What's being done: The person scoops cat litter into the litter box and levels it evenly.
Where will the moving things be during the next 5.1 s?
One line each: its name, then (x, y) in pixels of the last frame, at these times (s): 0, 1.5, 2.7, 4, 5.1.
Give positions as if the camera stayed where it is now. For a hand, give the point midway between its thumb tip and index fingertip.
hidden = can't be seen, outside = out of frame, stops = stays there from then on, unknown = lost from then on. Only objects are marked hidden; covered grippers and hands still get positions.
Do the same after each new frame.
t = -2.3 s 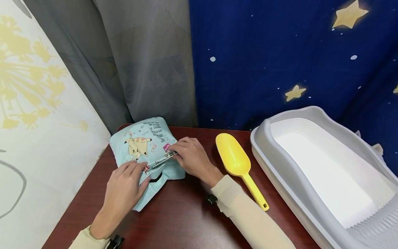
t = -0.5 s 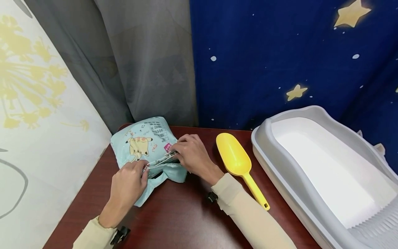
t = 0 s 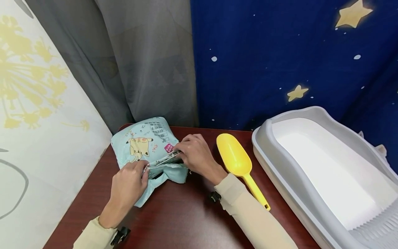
white bag sealing clip: (171, 155) (175, 153) (181, 150) (184, 149) (195, 145)
right hand: (170, 153) (176, 151) (182, 149) (184, 148) (194, 144)

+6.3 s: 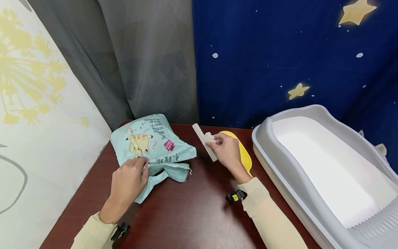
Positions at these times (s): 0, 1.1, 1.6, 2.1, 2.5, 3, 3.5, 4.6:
white bag sealing clip: (205, 142) (205, 165) (204, 170) (205, 171) (205, 171) (204, 171) (205, 171) (206, 174)
right hand: (206, 140) (203, 164) (204, 170) (206, 172) (206, 172) (206, 173) (206, 172) (188, 155)

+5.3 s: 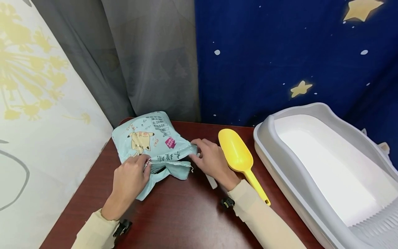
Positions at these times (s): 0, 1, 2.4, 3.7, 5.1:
left hand: (144, 162) (145, 163) (145, 164) (153, 169) (153, 172)
right hand: (187, 150) (185, 151) (184, 152) (190, 160) (186, 159)

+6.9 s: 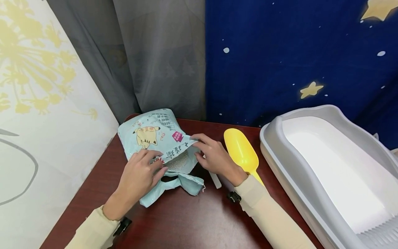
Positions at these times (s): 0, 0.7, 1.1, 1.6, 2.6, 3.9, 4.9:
yellow plastic scoop: (246, 160) (246, 160) (246, 160) (246, 160) (246, 161) (247, 161) (238, 165)
left hand: (160, 166) (158, 161) (158, 161) (158, 162) (158, 161) (157, 159) (155, 159)
right hand: (189, 150) (189, 151) (191, 156) (225, 160) (257, 185) (258, 187) (252, 184)

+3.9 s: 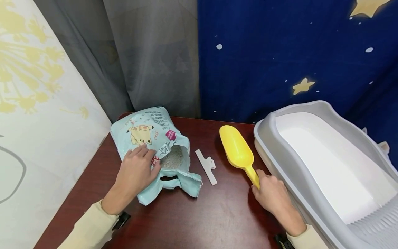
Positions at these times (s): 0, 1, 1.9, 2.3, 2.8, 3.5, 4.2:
yellow plastic scoop: (241, 157) (232, 161) (229, 190) (218, 197) (205, 190) (199, 177) (199, 174)
right hand: (253, 183) (247, 180) (251, 207) (242, 214) (229, 206) (222, 190) (225, 183)

